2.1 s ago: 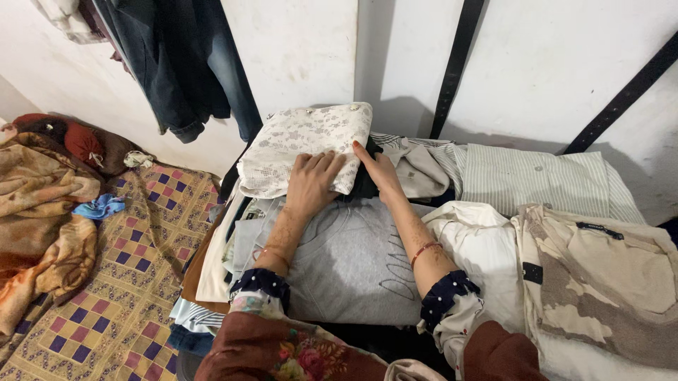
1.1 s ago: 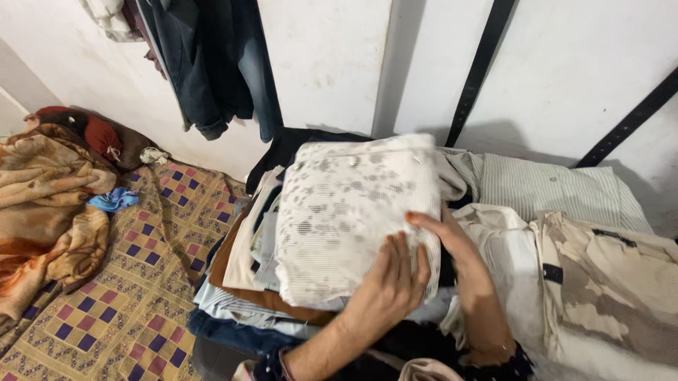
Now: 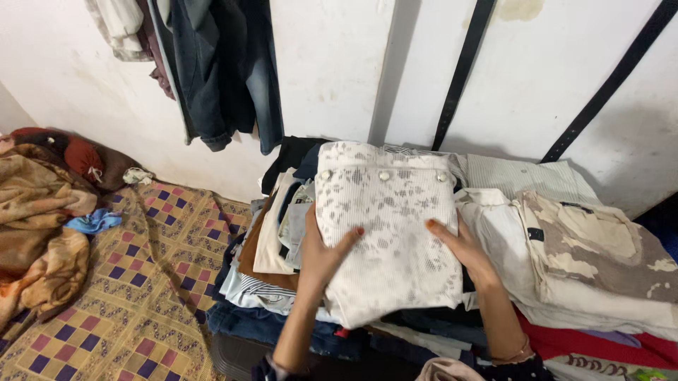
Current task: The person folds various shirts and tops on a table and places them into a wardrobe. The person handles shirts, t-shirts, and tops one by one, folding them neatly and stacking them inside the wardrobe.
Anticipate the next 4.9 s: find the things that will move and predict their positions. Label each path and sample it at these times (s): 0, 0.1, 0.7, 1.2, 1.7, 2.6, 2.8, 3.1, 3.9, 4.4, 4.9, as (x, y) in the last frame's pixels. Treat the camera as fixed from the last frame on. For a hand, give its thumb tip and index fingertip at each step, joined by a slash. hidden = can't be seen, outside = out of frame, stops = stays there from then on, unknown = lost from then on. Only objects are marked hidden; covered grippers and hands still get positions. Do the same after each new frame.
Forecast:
white floral-print folded shirt: (388, 231) (386, 236) (380, 237) (426, 215) (437, 209) (454, 208) (447, 212) (413, 228) (399, 244) (384, 279) outside
left hand: (360, 232)/(322, 199) (365, 235)/(322, 205) (367, 236)/(320, 208) (435, 239)/(402, 183) (446, 241)/(424, 186) (477, 247)/(483, 204) (468, 253)/(475, 207) (414, 228)/(360, 197) (386, 245)/(339, 226) (347, 296)/(312, 274) outside
right hand: (426, 223)/(444, 204) (422, 226)/(443, 206) (404, 230)/(423, 193) (430, 222)/(439, 195) (435, 226)/(439, 200) (445, 238)/(450, 212) (441, 229)/(447, 204) (431, 229)/(439, 198) (425, 236)/(432, 196) (411, 271)/(420, 215) outside

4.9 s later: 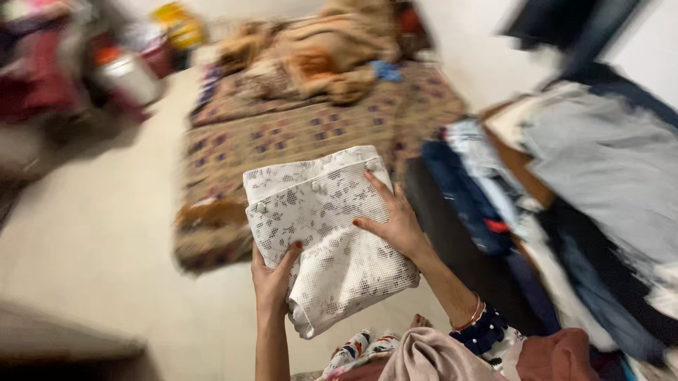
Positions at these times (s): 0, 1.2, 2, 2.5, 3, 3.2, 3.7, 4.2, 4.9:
white floral-print folded shirt: (328, 235) outside outside outside outside outside outside outside hidden
left hand: (297, 247)/(276, 230) outside outside outside unknown
right hand: (353, 227)/(366, 173) outside outside outside outside outside outside outside outside

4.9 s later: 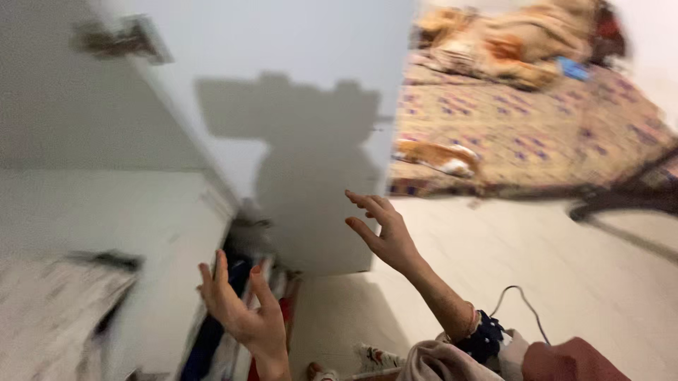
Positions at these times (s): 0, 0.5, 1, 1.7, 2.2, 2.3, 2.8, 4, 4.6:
left hand: (256, 271)/(224, 257) (550, 233)/(538, 207) outside outside outside outside outside outside outside
right hand: (348, 222)/(347, 194) (652, 245)/(677, 221) outside outside outside outside outside outside outside

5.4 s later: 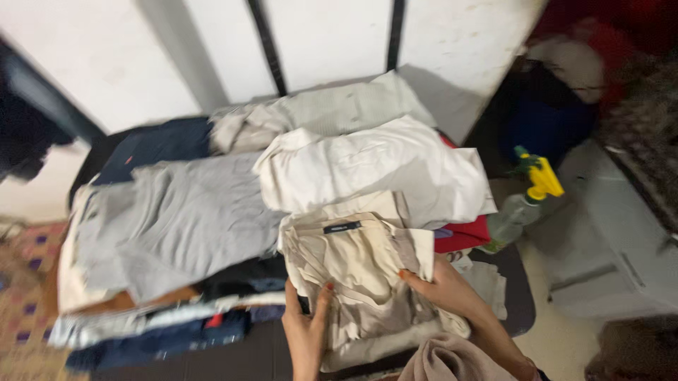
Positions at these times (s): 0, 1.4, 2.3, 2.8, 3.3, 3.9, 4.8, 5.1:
beige camouflage t-shirt: (360, 280) outside hidden hidden hidden hidden hidden hidden
left hand: (328, 287)/(305, 272) outside unknown
right hand: (404, 276)/(406, 263) outside unknown

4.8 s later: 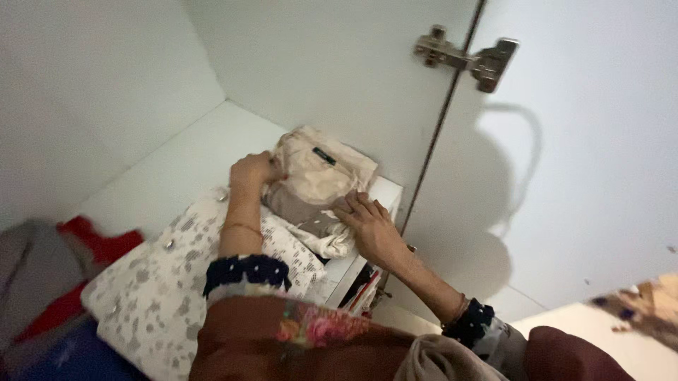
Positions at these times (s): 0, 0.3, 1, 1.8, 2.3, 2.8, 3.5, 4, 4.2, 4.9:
beige camouflage t-shirt: (318, 188) (322, 204) stops
left hand: (286, 178)/(268, 163) (289, 147)/(266, 133) outside outside unknown
right hand: (362, 231)/(340, 207) (417, 257)/(410, 229) outside unknown

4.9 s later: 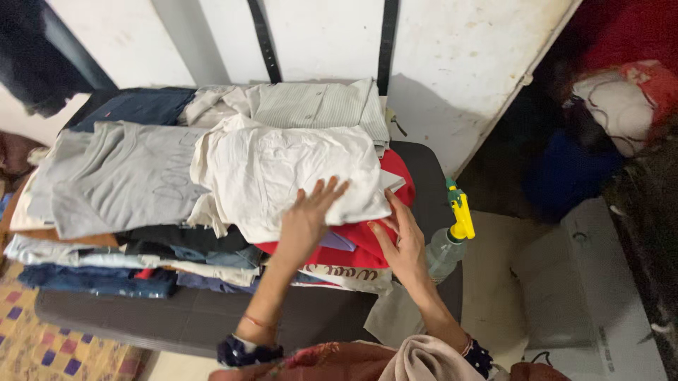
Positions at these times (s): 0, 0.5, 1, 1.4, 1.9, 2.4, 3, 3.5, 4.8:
plain white folded top: (291, 178) (191, 150) (159, 372) outside outside outside hidden hidden hidden
left hand: (324, 220)/(335, 180) (134, 176)/(125, 158) outside outside outside outside unknown
right hand: (374, 224)/(389, 192) (338, 258)/(336, 229) (192, 370)/(164, 368) outside outside outside unknown

